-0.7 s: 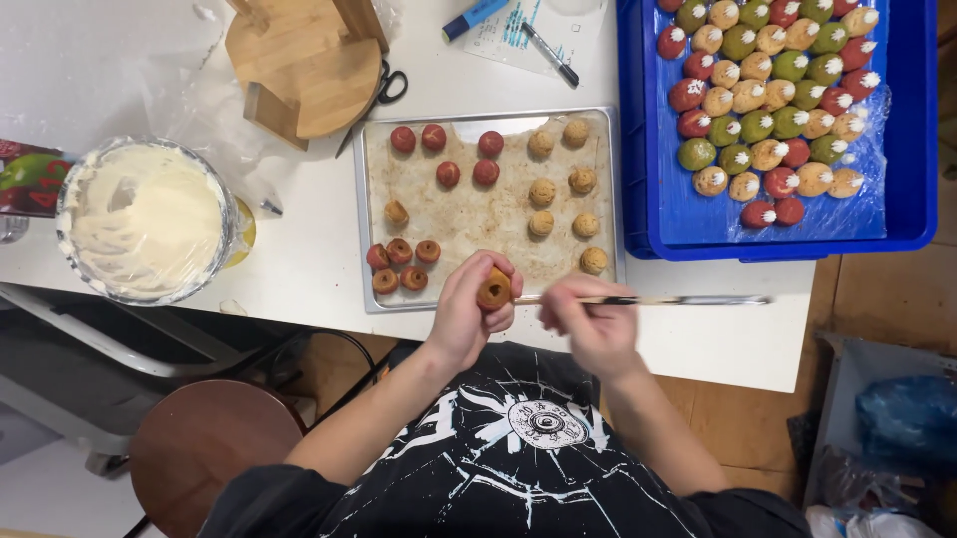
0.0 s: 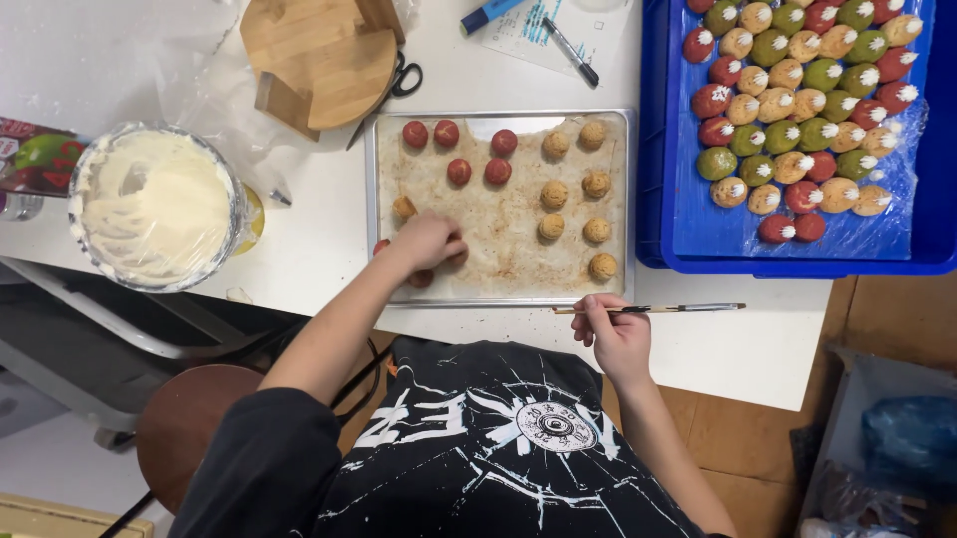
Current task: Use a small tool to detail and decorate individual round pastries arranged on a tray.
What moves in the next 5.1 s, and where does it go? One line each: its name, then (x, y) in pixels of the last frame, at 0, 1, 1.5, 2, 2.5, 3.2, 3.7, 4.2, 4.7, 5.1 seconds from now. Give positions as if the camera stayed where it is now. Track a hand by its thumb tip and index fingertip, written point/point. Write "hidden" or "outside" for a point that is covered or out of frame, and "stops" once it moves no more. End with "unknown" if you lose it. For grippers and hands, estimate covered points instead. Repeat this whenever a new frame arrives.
thin wooden paintbrush: (649, 309) (646, 325) (650, 329) (642, 326) (640, 335) (634, 330) (638, 323) (635, 310) (637, 315) (644, 324)
round red pastry with brown base: (459, 172) (528, 286) stops
left hand: (463, 243)/(455, 236) (515, 255)/(545, 269) (519, 270)/(544, 288) (525, 276)/(548, 292) (527, 278)/(546, 294) (525, 270)/(544, 284) (520, 265)/(542, 283) (516, 265)/(538, 282) (521, 272)/(543, 288) (521, 273)/(541, 287)
right hand: (592, 300)/(579, 308) (576, 296)/(564, 292) (571, 301)/(557, 304) (566, 300)/(554, 305) (565, 300)/(551, 308) (561, 292)/(548, 296) (563, 288)/(550, 296) (553, 285)/(544, 296) (553, 292)/(543, 302) (557, 295)/(545, 305)

